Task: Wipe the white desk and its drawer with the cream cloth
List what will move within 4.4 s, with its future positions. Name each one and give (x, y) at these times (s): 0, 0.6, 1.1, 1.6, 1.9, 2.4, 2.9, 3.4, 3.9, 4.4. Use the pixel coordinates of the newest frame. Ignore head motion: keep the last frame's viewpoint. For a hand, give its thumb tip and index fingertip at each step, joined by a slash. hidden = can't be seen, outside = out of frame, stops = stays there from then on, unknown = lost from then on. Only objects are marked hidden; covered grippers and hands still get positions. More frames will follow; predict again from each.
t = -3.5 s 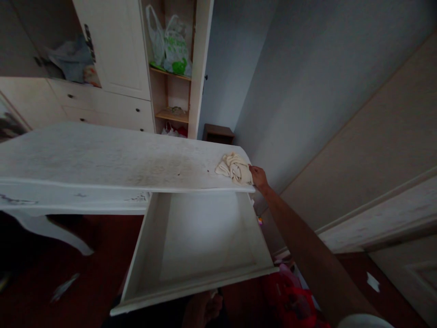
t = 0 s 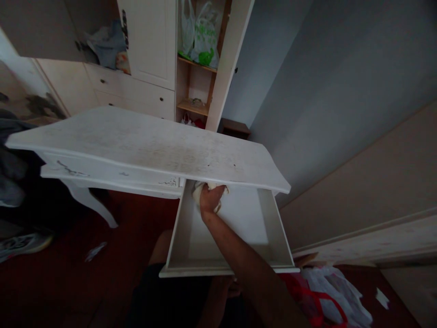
cream cloth: (206, 195) (192, 196) (194, 197) (193, 233) (190, 244) (188, 233) (191, 202) (189, 247) (206, 247) (249, 247)
left hand: (234, 269)/(237, 275) (234, 272)/(237, 276) (235, 275)/(238, 276) (233, 270)/(238, 274) (235, 274)/(239, 277) (235, 275)/(238, 276) (235, 276)/(237, 277) (235, 275)/(236, 280) (237, 273)/(237, 281) (236, 278)/(237, 283)
right hand: (200, 187)/(207, 178) (190, 192)/(195, 185) (188, 215)/(187, 190) (195, 254)/(175, 236) (198, 262)/(177, 266) (197, 232)/(189, 228) (199, 197)/(195, 190) (192, 247)/(187, 250) (208, 246)/(208, 251) (255, 247)/(247, 250)

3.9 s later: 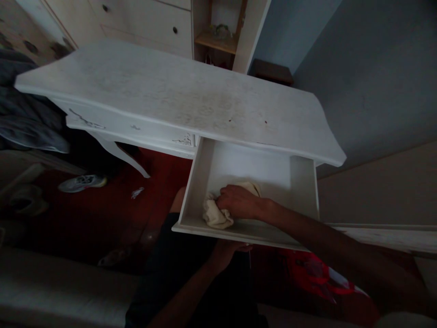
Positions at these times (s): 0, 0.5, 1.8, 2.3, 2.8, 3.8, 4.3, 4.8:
cream cloth: (221, 209) (266, 216) (209, 198) (202, 207) (250, 210) (208, 217) (282, 222) (273, 211)
white desk drawer: (251, 193) (249, 192) (250, 193) (249, 193) (248, 193) (248, 194) (242, 190) (239, 192)
right hand: (222, 208)/(222, 212) (273, 217)/(263, 218) (207, 194)/(203, 186) (206, 212)/(196, 212) (250, 215)/(239, 218) (225, 228)/(192, 233) (308, 239)/(283, 242) (290, 222)/(272, 203)

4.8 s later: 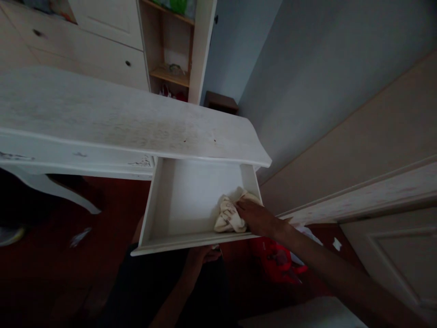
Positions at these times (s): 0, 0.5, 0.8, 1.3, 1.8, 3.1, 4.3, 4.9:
cream cloth: (233, 213) (226, 191) (221, 175) (213, 174) (172, 179) (174, 223) (227, 189) (229, 221)
right hand: (246, 219)/(232, 207) (238, 189)/(233, 186) (233, 174)/(227, 167) (222, 174)/(216, 168) (187, 175)/(177, 168) (185, 232)/(180, 220) (246, 183)/(243, 179) (244, 222)/(244, 215)

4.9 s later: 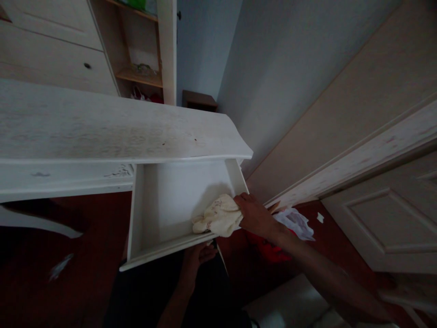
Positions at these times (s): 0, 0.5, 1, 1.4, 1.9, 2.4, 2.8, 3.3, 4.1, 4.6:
cream cloth: (220, 216) (138, 247) (139, 222) (143, 198) (142, 228) (165, 223) (163, 219) (153, 183) (213, 180) (206, 204)
white desk drawer: (187, 208) (193, 205) (199, 203) stops
right hand: (234, 214)/(233, 208) (145, 261)/(142, 240) (144, 212)/(139, 203) (148, 178)/(145, 173) (143, 240)/(116, 227) (180, 234)/(177, 218) (173, 231)/(153, 208) (156, 189)/(156, 173) (211, 178)/(218, 174) (219, 211)/(215, 203)

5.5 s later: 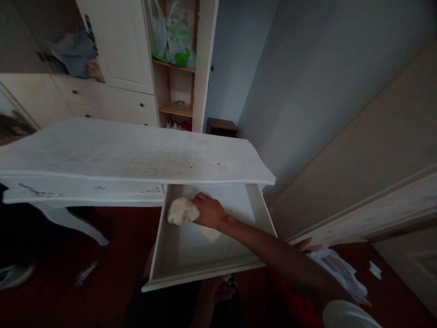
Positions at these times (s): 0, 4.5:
cream cloth: (188, 214) (242, 162)
white desk drawer: (211, 231) (216, 194)
left hand: (225, 271)/(225, 278) (212, 197)/(217, 203)

